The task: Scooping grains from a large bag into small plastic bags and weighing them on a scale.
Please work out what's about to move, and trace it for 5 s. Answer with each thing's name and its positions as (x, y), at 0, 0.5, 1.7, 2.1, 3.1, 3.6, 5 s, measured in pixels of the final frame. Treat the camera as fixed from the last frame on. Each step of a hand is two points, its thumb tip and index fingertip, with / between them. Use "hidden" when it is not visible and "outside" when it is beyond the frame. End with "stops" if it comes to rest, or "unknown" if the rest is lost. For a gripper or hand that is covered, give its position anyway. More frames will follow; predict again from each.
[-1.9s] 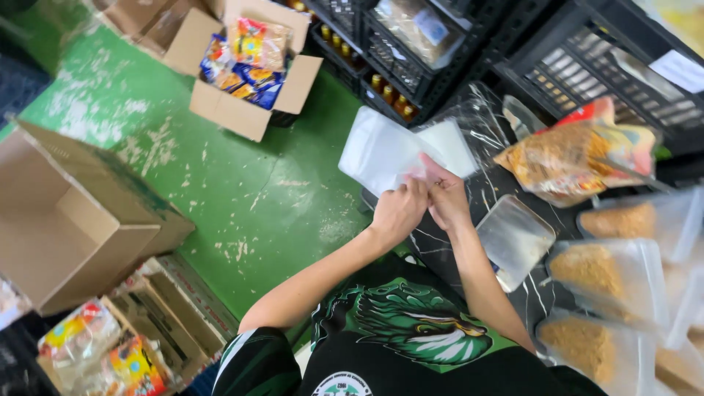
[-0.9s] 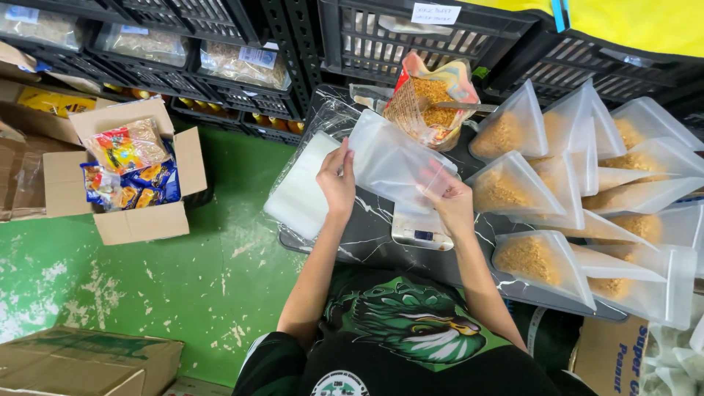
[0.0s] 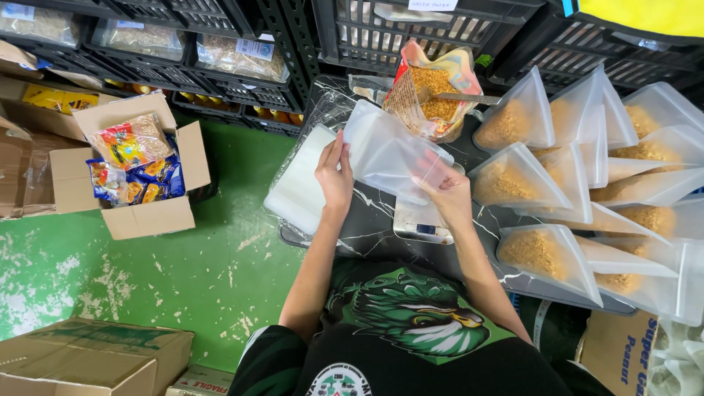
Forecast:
small translucent plastic pouch: (396, 155) (393, 160) (377, 187) (379, 192) (372, 168) (392, 147) (385, 85)
metal spoon: (460, 97) (460, 97) (460, 97) (460, 97) (460, 97) (449, 81) (509, 74)
left hand: (345, 146)/(340, 133) (340, 152)/(345, 142) (327, 180)/(329, 179) (327, 181)/(328, 184) (408, 202)/(427, 147) (406, 167)/(388, 105) (398, 121)/(394, 38)
right hand: (407, 180)/(425, 151) (403, 185)/(421, 155) (403, 210)/(410, 176) (407, 218)/(413, 184) (409, 184)/(412, 165) (457, 77)/(458, 76) (590, 70)/(562, 68)

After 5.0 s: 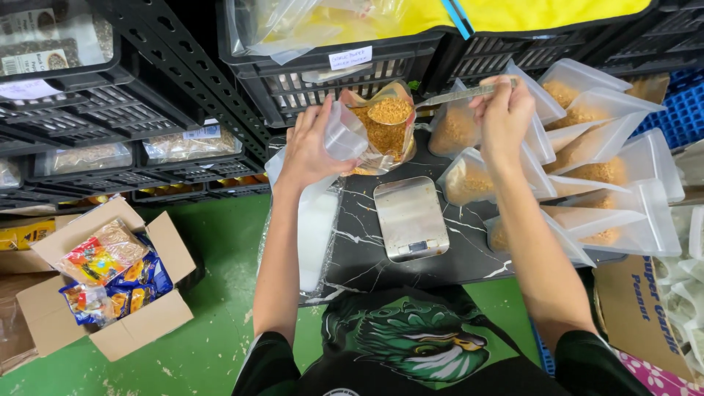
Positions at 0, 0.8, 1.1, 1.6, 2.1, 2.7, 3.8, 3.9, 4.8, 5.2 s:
small translucent plastic pouch: (336, 141) (345, 155) (341, 157) (334, 140) (340, 138) (338, 151) (338, 138) (342, 137) (338, 150) (337, 148)
metal spoon: (440, 99) (402, 125) (414, 132) (429, 115) (441, 94) (410, 123) (451, 93) (446, 88) (395, 120) (416, 122)
left hand: (359, 168)/(330, 99) (364, 180)/(326, 116) (362, 183)/(322, 126) (353, 170)/(322, 103) (352, 168)/(330, 96) (357, 178)/(319, 119) (350, 170)/(324, 102) (351, 173)/(328, 105) (356, 175)/(322, 117) (356, 172)/(317, 120)
right hand: (505, 79)/(482, 84) (409, 125)/(406, 124) (444, 125)/(428, 129) (477, 103)/(456, 106) (500, 76)/(479, 78) (427, 120)/(420, 122) (512, 72)/(491, 79) (509, 69)/(488, 70) (408, 112)/(405, 120) (451, 114)/(435, 117)

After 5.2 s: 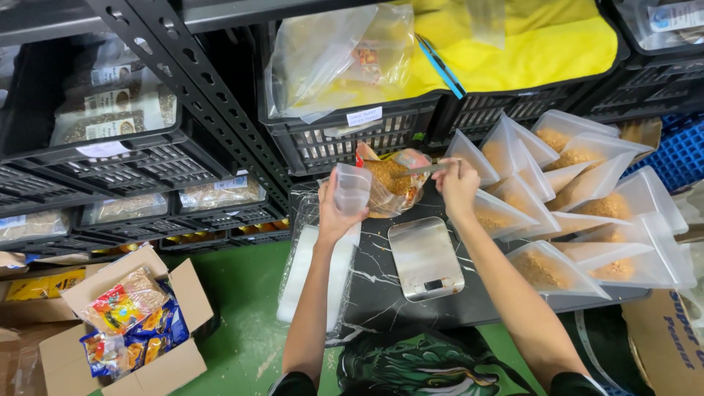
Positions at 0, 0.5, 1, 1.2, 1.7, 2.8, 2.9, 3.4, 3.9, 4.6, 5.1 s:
metal spoon: (421, 169) (428, 163) (434, 146) (395, 164) (404, 174) (387, 160) (391, 162) (412, 173) (433, 161) (405, 155) (413, 175)
left hand: (369, 215)/(333, 170) (363, 210)/(329, 164) (367, 210)/(341, 156) (374, 214)/(348, 158) (365, 220)/(335, 170) (367, 212)/(346, 157) (366, 212)/(345, 159) (363, 219)/(342, 169) (359, 212)/(338, 160) (362, 212)/(352, 172) (361, 216)/(346, 175)
right hand: (452, 161)/(438, 164) (474, 153)/(456, 154) (490, 130)/(469, 132) (412, 155)/(401, 159) (419, 166)/(414, 171) (408, 147)/(394, 151) (420, 153)/(406, 157) (430, 163)/(423, 168) (481, 151)/(464, 152) (446, 149)/(427, 149) (432, 168)/(423, 172)

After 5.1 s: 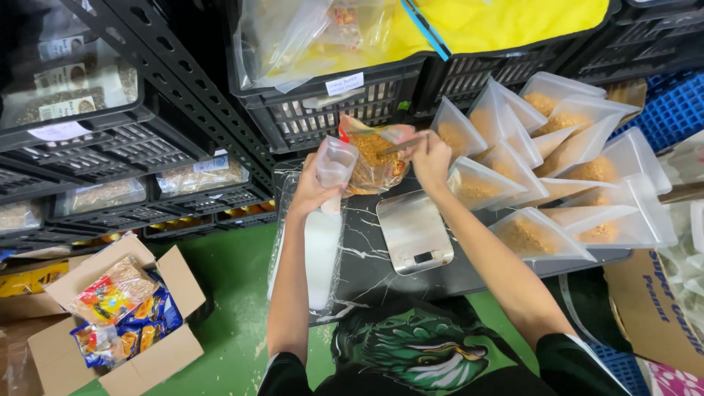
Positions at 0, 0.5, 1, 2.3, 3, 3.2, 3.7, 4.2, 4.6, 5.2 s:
small translucent plastic pouch: (334, 167) (330, 160) (342, 163) (381, 209) (436, 208) stops
metal spoon: (401, 145) (422, 132) (413, 115) (407, 144) stops
left hand: (349, 190)/(332, 148) (344, 185)/(319, 135) (353, 188)/(331, 134) (399, 233)/(377, 172) (454, 241)/(410, 174) (443, 238)/(405, 179) (395, 215)/(398, 214) (399, 218)/(399, 215) (399, 217)/(403, 211) (403, 222)/(406, 220)
right hand: (421, 137)/(412, 141) (463, 120)/(446, 122) (467, 92)/(446, 95) (452, 141)/(447, 128) (475, 193)/(461, 186) (475, 193)/(459, 187) (471, 194)/(457, 188) (469, 197)/(457, 193) (468, 202)/(456, 197) (470, 211)/(458, 206)

